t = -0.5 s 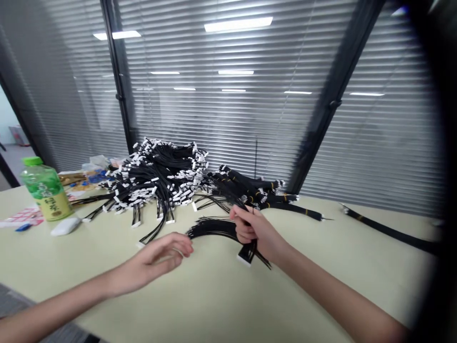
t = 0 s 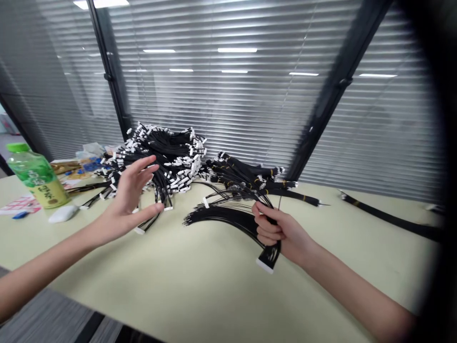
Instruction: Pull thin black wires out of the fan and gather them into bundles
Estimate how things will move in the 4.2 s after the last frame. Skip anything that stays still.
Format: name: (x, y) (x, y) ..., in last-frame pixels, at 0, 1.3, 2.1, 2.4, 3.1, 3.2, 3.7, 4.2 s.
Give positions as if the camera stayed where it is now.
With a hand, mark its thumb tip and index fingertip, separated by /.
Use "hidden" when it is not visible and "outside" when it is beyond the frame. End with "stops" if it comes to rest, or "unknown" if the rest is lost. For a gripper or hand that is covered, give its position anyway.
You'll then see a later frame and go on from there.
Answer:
black wire bundle with white connectors: (257, 200) (315, 197) (330, 205) (329, 205) (320, 206) (320, 207) (325, 208) (321, 209)
left hand: (163, 204)/(152, 162) (234, 181)/(237, 167) (282, 185)/(285, 178) (288, 183)/(285, 180) (317, 192)/(307, 200) (313, 190)/(304, 203) (272, 173)/(261, 185) (238, 164)/(231, 173)
right hand: (258, 204)/(260, 219) (312, 201)/(313, 211) (328, 210)/(330, 219) (327, 209)/(329, 218) (316, 212)/(317, 220) (316, 212)/(317, 220) (323, 213)/(325, 220) (320, 214)/(324, 223)

